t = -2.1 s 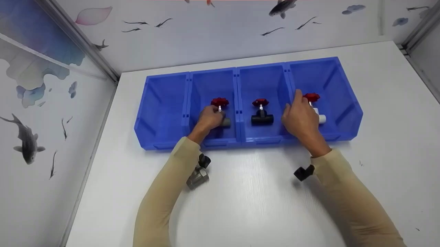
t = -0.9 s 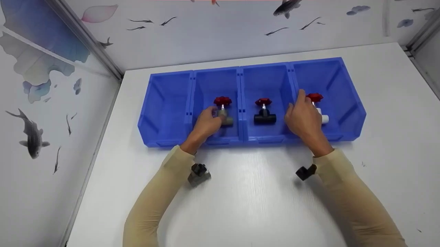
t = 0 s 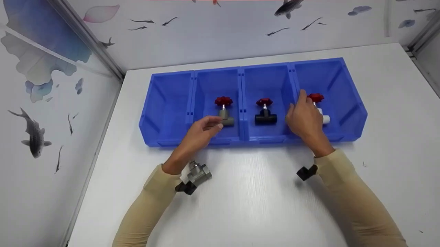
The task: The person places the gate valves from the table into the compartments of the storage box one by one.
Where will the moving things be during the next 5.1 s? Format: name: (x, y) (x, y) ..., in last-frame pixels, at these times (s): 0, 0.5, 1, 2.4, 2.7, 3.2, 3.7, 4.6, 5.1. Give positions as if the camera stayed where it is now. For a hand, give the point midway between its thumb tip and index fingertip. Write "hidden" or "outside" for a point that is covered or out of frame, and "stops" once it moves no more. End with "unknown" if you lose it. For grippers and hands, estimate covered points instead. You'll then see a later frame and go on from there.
left hand: (225, 123) (214, 134) (207, 145) (191, 165) (191, 166) (193, 164) (196, 162) stops

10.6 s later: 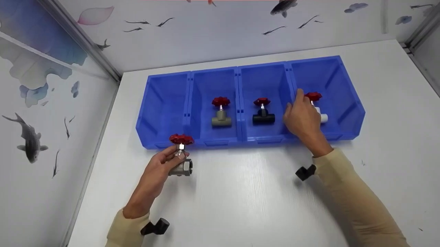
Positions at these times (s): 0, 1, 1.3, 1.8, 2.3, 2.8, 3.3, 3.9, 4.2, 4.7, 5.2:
silver metal gate valve with red handwheel: (180, 156) (165, 140) (164, 134) (164, 127) (167, 122) (170, 119) (172, 117) (174, 116) stops
left hand: (187, 151) (170, 135) (167, 129) (169, 122) (171, 117) (173, 114) (177, 112) (179, 111) stops

